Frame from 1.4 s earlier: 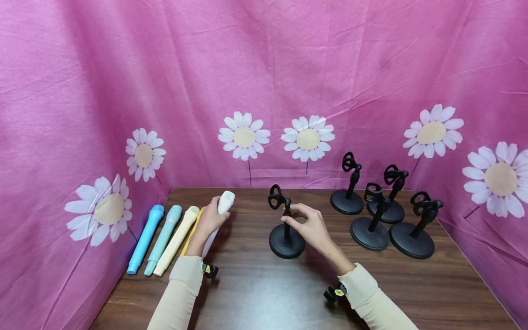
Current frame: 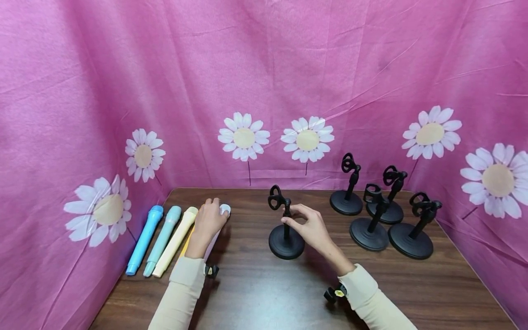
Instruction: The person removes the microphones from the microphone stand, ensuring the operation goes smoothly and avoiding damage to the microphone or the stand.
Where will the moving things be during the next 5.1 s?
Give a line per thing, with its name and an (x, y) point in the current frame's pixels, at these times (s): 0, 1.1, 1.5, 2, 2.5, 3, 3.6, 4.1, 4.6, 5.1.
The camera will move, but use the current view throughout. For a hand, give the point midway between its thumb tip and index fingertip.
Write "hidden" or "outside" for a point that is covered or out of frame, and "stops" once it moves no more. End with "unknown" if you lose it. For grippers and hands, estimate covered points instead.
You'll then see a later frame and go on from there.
left hand: (227, 208) (285, 192) (285, 194) (284, 194) (284, 193) (284, 193) (284, 194) (284, 200) stops

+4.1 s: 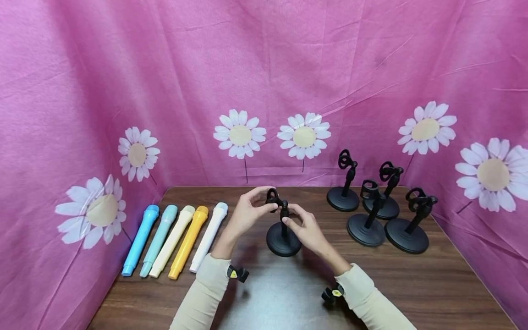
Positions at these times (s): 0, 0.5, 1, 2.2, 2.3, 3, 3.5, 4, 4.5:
black microphone stand: (284, 227) (284, 227) (284, 227) (284, 227) (284, 227) (284, 227) (284, 227) (284, 227) (294, 221)

